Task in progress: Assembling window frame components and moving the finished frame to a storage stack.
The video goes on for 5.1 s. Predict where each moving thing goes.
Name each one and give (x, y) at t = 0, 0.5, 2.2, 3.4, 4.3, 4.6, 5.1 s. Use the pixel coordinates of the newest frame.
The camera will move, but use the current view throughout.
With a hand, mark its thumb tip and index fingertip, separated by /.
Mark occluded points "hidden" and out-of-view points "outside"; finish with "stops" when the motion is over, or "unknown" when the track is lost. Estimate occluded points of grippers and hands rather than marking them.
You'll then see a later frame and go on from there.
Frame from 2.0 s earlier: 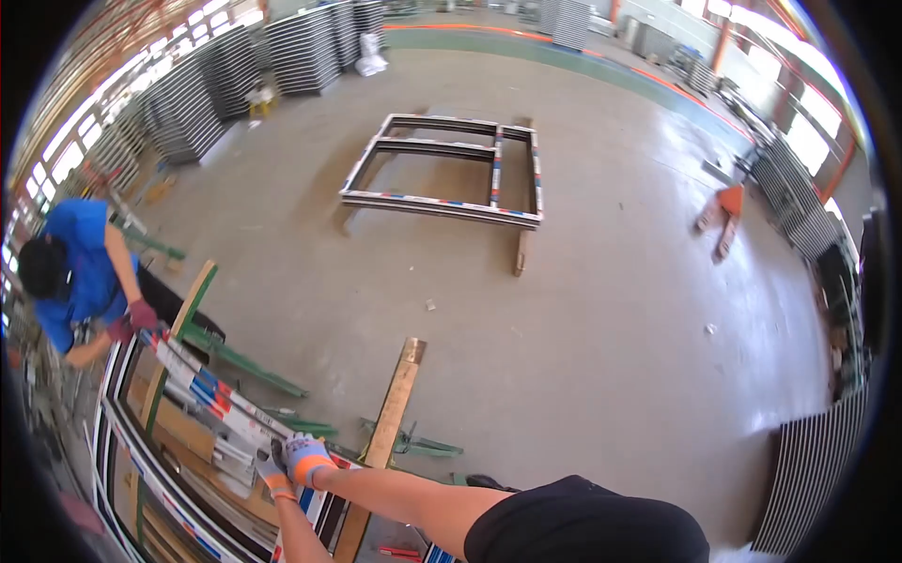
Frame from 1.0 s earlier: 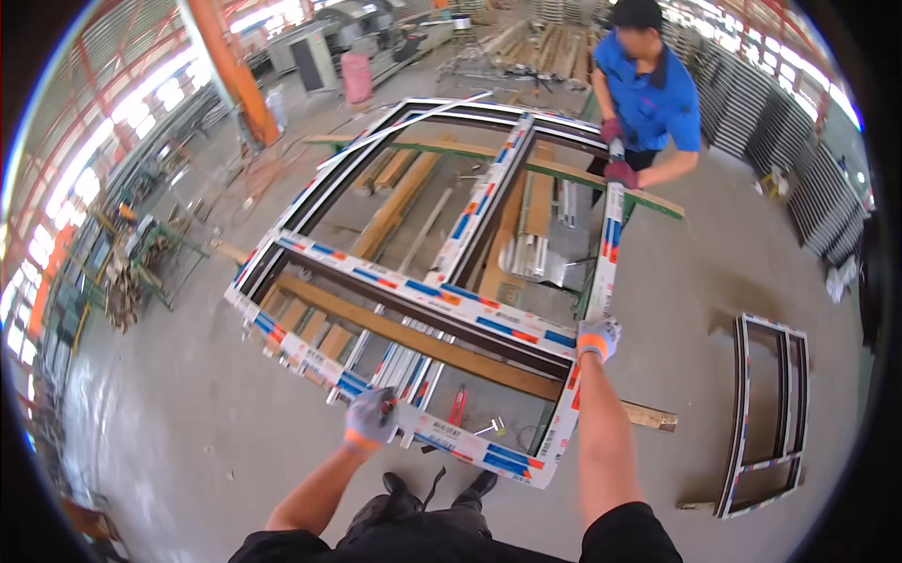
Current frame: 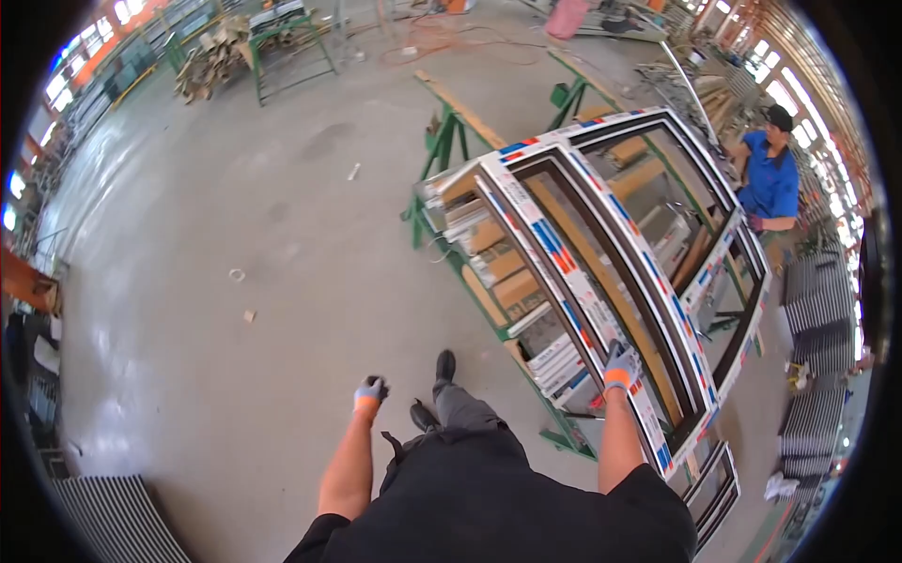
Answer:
white window frame with printed protective tape: (641, 274) (624, 223) (634, 196) (634, 287) (280, 535) (180, 534) hidden
left hand: (380, 384)/(379, 381) (321, 344)/(324, 351) (523, 208)/(535, 194) (474, 216)/(494, 208) (235, 276)/(250, 282) (180, 328)/(190, 343) (96, 451)/(97, 463)
right hand: (617, 341)/(630, 344) (618, 305)/(622, 314) (572, 378)/(566, 376) (287, 337)/(284, 331) (178, 334)/(185, 330) (130, 300)/(135, 296) (91, 372)/(95, 370)

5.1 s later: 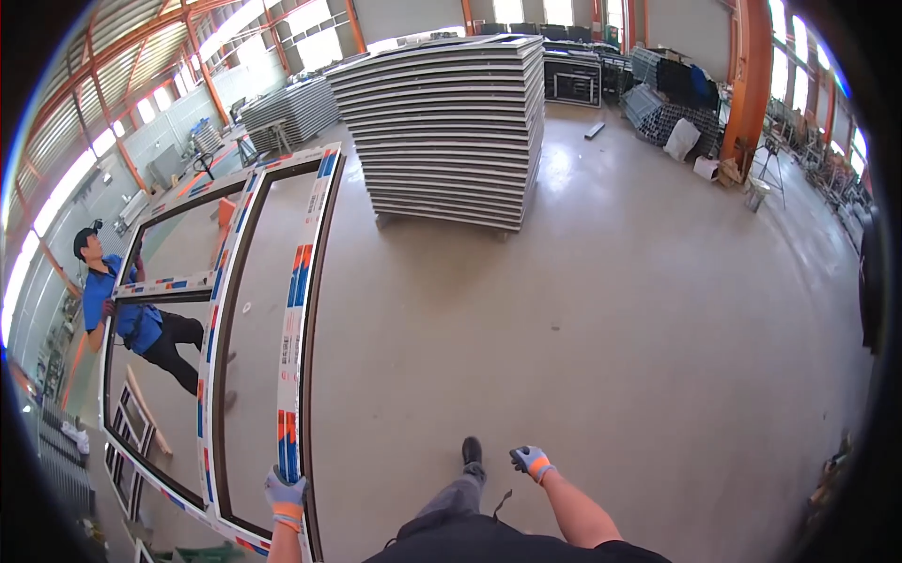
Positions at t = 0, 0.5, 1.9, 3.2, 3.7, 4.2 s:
white window frame with printed protective tape: (211, 317) (318, 155) (457, 28) (480, 25) (509, 26) (476, 41)
left hand: (305, 479)/(286, 473) (407, 233)/(393, 227) (501, 21)/(487, 22) (526, 20)/(519, 17) (540, 33)/(538, 26) (545, 125)/(544, 128)
right hand: (514, 453)/(515, 457) (440, 171)/(428, 182) (513, 26)/(506, 28) (527, 24)/(527, 17) (550, 32)/(551, 28) (549, 63)/(548, 60)

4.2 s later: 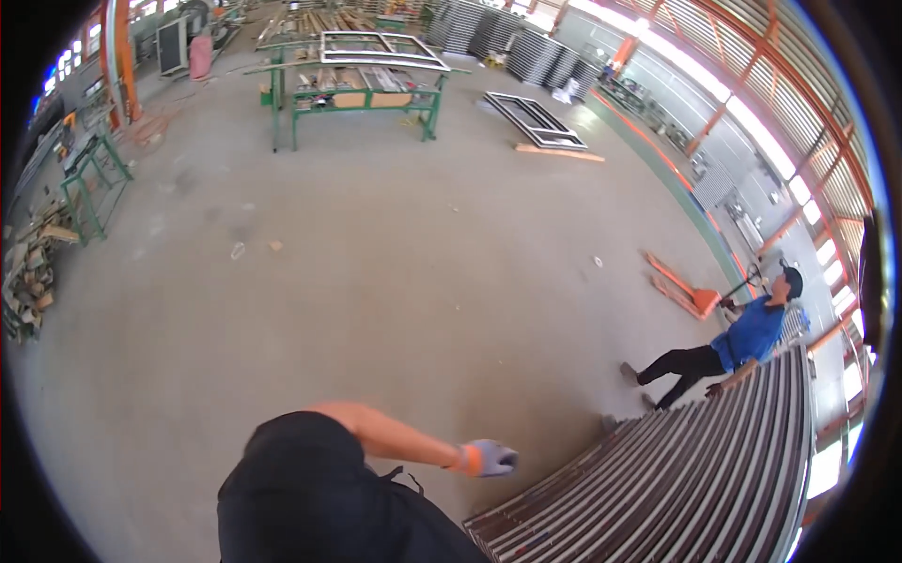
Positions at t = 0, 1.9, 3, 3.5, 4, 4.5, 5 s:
left hand: (512, 471)/(510, 469) (334, 92)/(332, 93) (368, 33)/(366, 34) (369, 32)/(367, 33) (368, 31)/(366, 32) (376, 35)/(375, 33) (388, 36)/(385, 36)

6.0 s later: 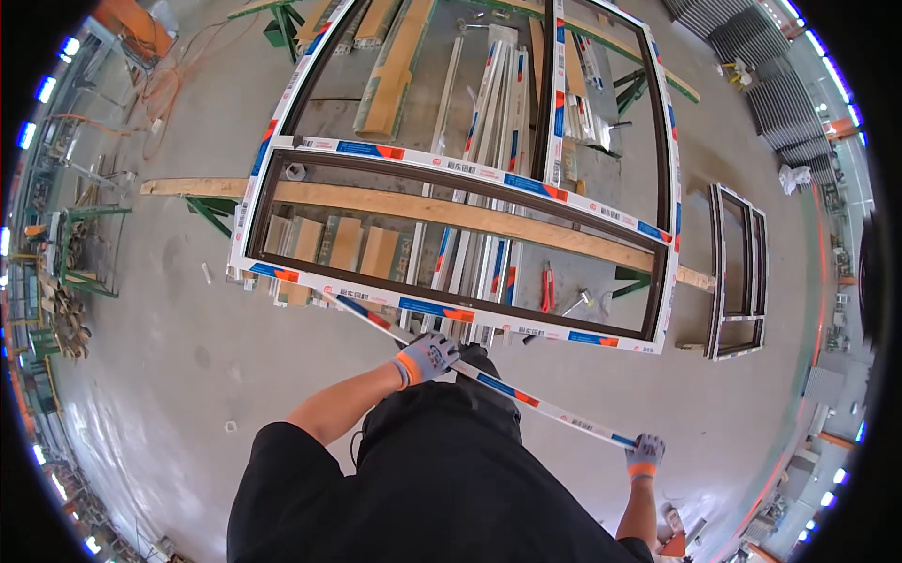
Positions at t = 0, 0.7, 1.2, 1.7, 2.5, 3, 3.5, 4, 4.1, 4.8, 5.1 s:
long taped glazing bead strip: (472, 373) (505, 225) (499, 190) (536, 206) (577, 198) (549, 197) (531, 200) (533, 200) (532, 197) (455, 176) (444, 178)
left hand: (448, 367)/(452, 356) (468, 189)/(476, 168) (459, 151)/(462, 130) (442, 160)/(445, 138) (490, 155)/(498, 138) (476, 162)/(483, 136) (505, 180)/(503, 146) (507, 178)/(505, 149) (504, 178)/(499, 149) (361, 155)/(354, 126) (337, 153)/(334, 128)
right hand: (628, 447)/(636, 445) (652, 275)/(662, 251) (643, 228)/(651, 198) (635, 216)/(641, 202) (653, 208)/(653, 197) (642, 210)/(644, 195) (627, 208)/(632, 192) (625, 209)/(631, 193) (615, 205)/(624, 187) (549, 189)/(561, 166) (540, 190)/(552, 172)

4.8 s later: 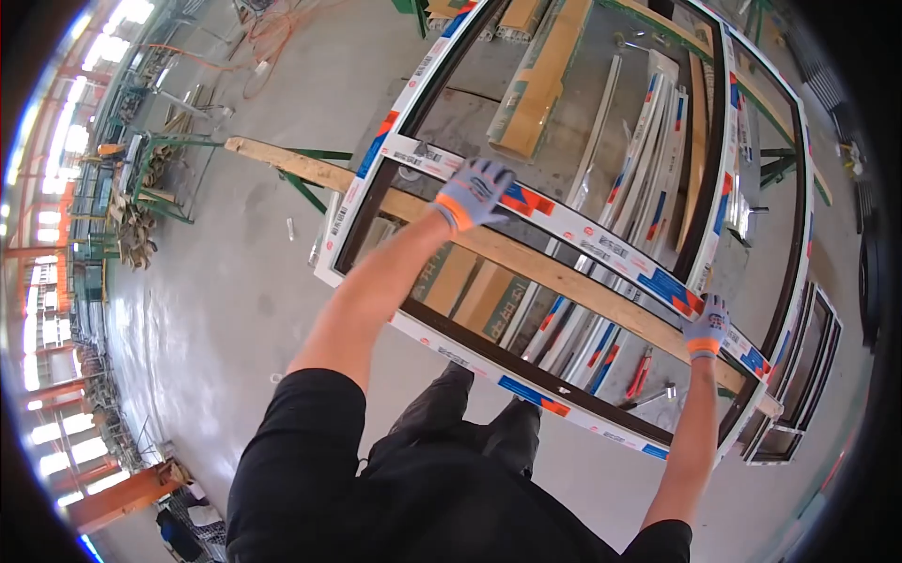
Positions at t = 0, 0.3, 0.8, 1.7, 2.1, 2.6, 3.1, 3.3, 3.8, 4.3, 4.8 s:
left hand: (506, 217)/(504, 176) (473, 199)/(474, 163) (488, 203)/(493, 162) (538, 367)/(539, 344) (537, 368)/(536, 345) (533, 372)/(534, 348) (533, 366)/(533, 343) stops
right hand: (688, 315)/(708, 295) (678, 309)/(697, 294) (600, 442)/(615, 441) (596, 362)/(614, 367) (594, 360)/(607, 362) (596, 353)/(609, 358) (583, 344)/(590, 350) (577, 340)/(587, 346) (596, 351)/(601, 352) (598, 349)/(600, 354) (601, 363)/(596, 369)

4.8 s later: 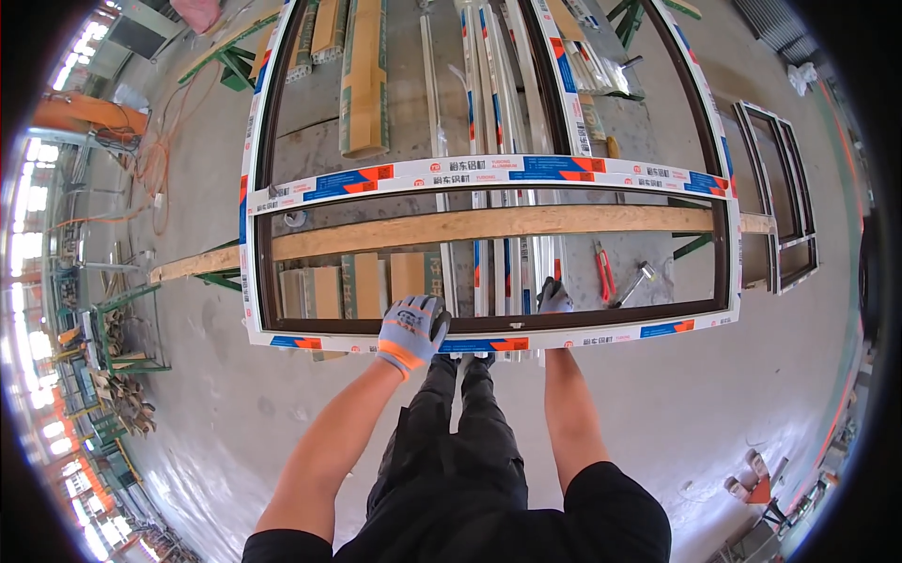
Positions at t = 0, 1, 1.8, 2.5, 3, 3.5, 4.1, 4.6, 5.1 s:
long taped glazing bead strip: (536, 197) (435, 469) (643, 445) (683, 336) (669, 433) (603, 334) (522, 207) (517, 201) (517, 201)
left hand: (442, 322)/(433, 301) (401, 439)/(397, 416) (441, 393)/(428, 369) (471, 345)/(470, 327) (473, 423)/(464, 402) (432, 403)/(427, 377) (379, 342)/(372, 321) (381, 338)/(374, 315) (372, 344)/(365, 326)
right hand: (548, 281)/(550, 289) (369, 452)/(377, 449) (712, 379)/(734, 354) (700, 321)/(709, 309) (672, 397)/(688, 383) (629, 439)/(637, 447) (539, 293)/(553, 291) (449, 306)/(461, 294) (456, 306)/(451, 310)

